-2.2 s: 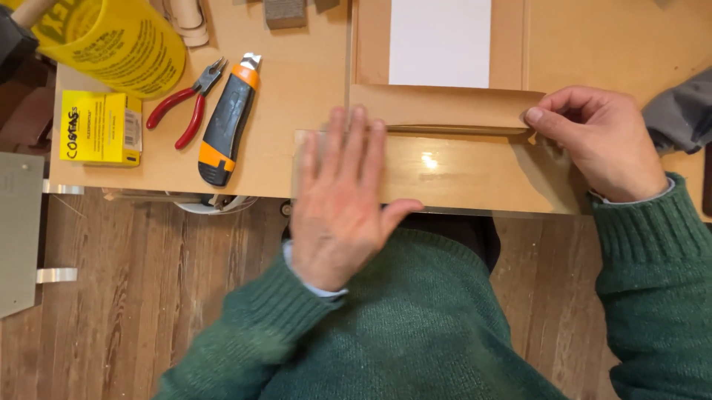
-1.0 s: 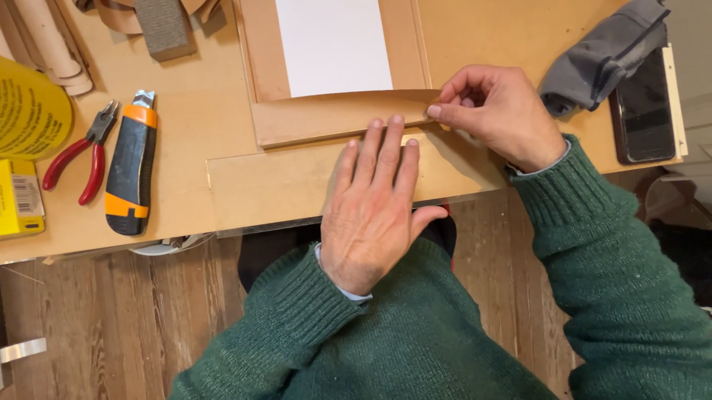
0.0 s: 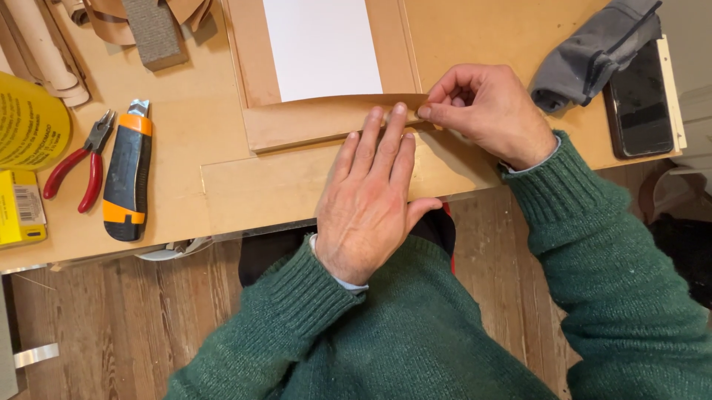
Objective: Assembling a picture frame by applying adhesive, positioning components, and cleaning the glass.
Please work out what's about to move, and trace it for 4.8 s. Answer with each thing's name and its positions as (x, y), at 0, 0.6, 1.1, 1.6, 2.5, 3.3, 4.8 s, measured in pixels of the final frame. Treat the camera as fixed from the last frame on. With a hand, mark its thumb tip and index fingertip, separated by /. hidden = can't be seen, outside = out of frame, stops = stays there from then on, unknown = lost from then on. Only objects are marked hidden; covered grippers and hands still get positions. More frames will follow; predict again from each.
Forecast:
strip of brown paper tape: (332, 118) (335, 115) (339, 120) (332, 123) (319, 135) stops
left hand: (440, 206)/(404, 133) (445, 208)/(407, 137) (481, 297)/(446, 260) (319, 255)/(293, 274) (310, 236)/(310, 219) (311, 235)/(308, 215) (309, 232)/(314, 219)
right hand: (422, 113)/(432, 108) (429, 111)/(441, 97) (420, 126)/(448, 83) (406, 122)/(437, 74) (376, 144)/(395, 86) (241, 145)/(250, 126) (325, 146)/(334, 142)

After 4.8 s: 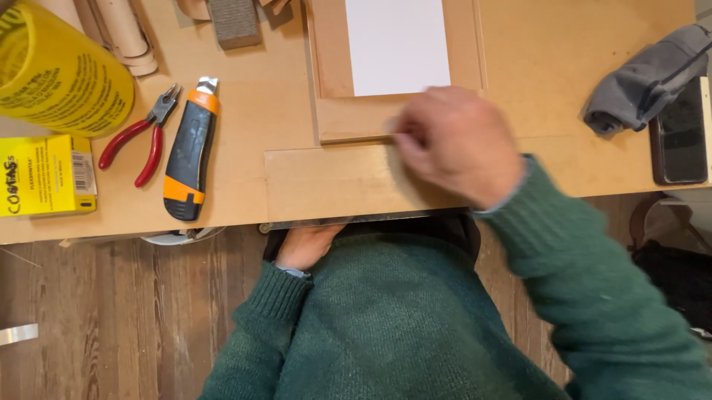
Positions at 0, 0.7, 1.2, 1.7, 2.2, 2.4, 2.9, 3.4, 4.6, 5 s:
left hand: (343, 220)/(346, 208) (345, 220)/(346, 209) (344, 221)/(348, 218) (345, 223)/(347, 216) (349, 224)/(349, 212) (356, 229)/(356, 218) (315, 127)/(300, 133) (318, 119)/(299, 122) (323, 94)/(299, 105) (319, 103)/(302, 115)
right hand: (402, 132)/(411, 130) (547, 115)/(565, 107) (511, 109)/(535, 82) (511, 106)/(529, 79) (508, 105)/(531, 80) (509, 90)/(533, 65) (596, 145)/(636, 123) (590, 150)/(634, 124) (590, 139)/(630, 122) (589, 141)/(625, 124)

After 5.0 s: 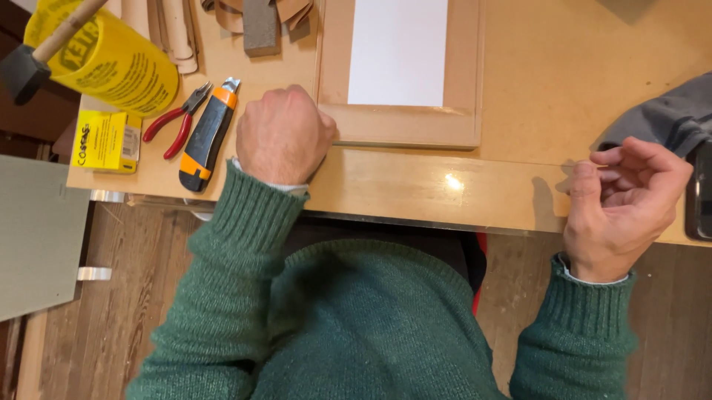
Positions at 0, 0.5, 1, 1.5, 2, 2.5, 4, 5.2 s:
wooden block with grey felt side: (261, 26) (261, 26) (261, 26) (261, 26) (261, 26) (240, 28) (376, 109) (579, 44)
left hand: (309, 107)/(295, 117) (312, 109)/(298, 118) (286, 121)/(264, 141) (262, 236)/(249, 242) (256, 77)/(241, 54) (249, 58)/(219, 45) (312, 62)/(311, 71) (311, 61)/(307, 81)
right hand: (585, 168)/(627, 153) (589, 163)/(628, 153) (596, 160)/(613, 165) (641, 173)/(616, 203) (449, 172)/(467, 175) (490, 258)/(467, 270) (368, 134)/(355, 101) (564, 39)/(585, 21)

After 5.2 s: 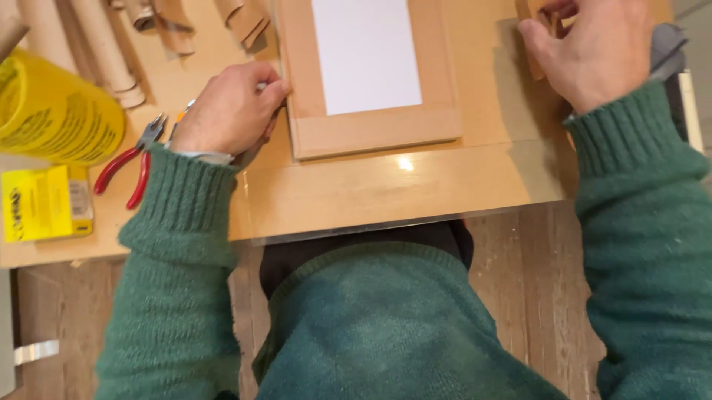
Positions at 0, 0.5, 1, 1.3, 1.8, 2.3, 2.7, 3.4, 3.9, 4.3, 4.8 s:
grey cloth: (667, 50) (619, 86) (625, 74) (490, 176) (378, 169) (440, 119) (355, 153) (289, 165) (289, 155) (415, 148) (380, 138)
left hand: (282, 81)/(278, 102) (286, 74)/(279, 96) (278, 72)/(278, 80) (447, 198)/(436, 133) (338, 144)/(382, 127) (272, 96)/(271, 111) (277, 80)/(275, 112) (275, 79)/(271, 110) (275, 79)/(271, 110) (274, 79)/(271, 110) (281, 78)/(273, 110)
right hand: (529, 31)/(548, 12) (588, 140)/(630, 65) (683, 70)/(664, 53) (548, 128)/(503, 121) (398, 211)/(378, 163) (438, 125)/(457, 90) (371, 155)/(355, 122) (313, 161)/(292, 141) (301, 147)/(289, 133) (423, 151)/(397, 127) (397, 132)/(385, 106)

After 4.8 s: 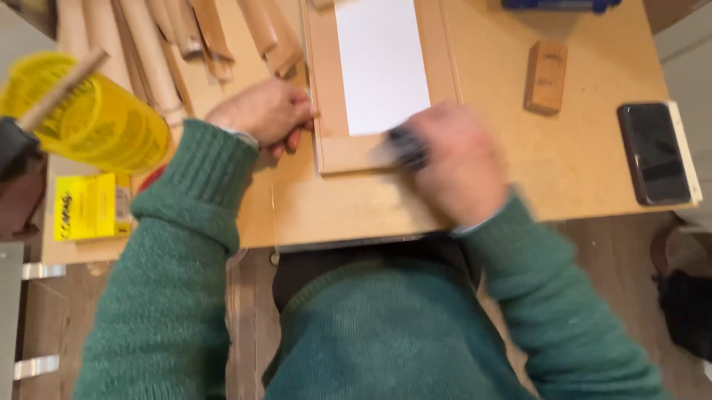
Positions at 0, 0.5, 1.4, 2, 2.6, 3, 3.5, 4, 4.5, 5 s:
wooden picture frame with brown and white backing: (382, 67) (382, 67) (382, 67) (382, 67) (382, 58) (386, 64) (387, 126) (360, 236) (395, 312) (424, 310)
grey cloth: (405, 148) (475, 139) (338, 178) (608, 144) stops
left hand: (316, 98)/(306, 126) (319, 97)/(311, 124) (314, 97)/(304, 125) (305, 98)/(300, 123) (299, 64)/(294, 55) (279, 70)/(288, 56) (324, 153)/(303, 119) (277, 255)/(273, 148) (341, 326)/(357, 181) (150, 280)/(182, 242)
right hand: (417, 146)/(408, 123) (476, 137)/(477, 122) (355, 180)/(346, 159) (605, 129)/(658, 94) (498, 40)/(467, 35) (516, 48)/(470, 47) (492, 142)/(478, 104) (475, 367)/(425, 300) (468, 355)/(469, 280) (489, 322)/(490, 251)

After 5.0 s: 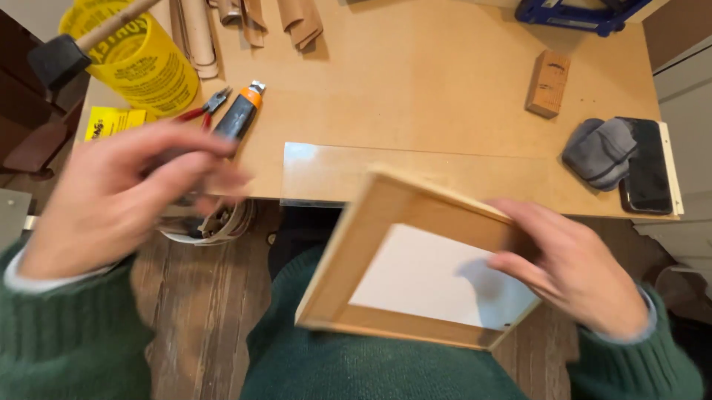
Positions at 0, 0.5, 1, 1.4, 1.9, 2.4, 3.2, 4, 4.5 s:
wooden picture frame with brown and white backing: (428, 270) (518, 269) (488, 180) (407, 101) (400, 86) (399, 83) (403, 96) (417, 99) (411, 89)
left hand: (212, 176)/(238, 156) (437, 365)/(438, 309) (425, 216)/(443, 201) (364, 79)/(331, 64) (361, 55)/(321, 52) (355, 58)/(323, 52) (330, 73)/(326, 69) (378, 199)/(386, 150) (362, 181)/(382, 158)
right hand: (488, 269)/(492, 208) (576, 300)/(595, 260) (555, 204)/(576, 157) (463, 107)/(474, 109) (455, 85)/(471, 111) (454, 82)/(470, 111) (452, 198)/(492, 126) (466, 203)/(506, 151) (457, 88)/(486, 95)

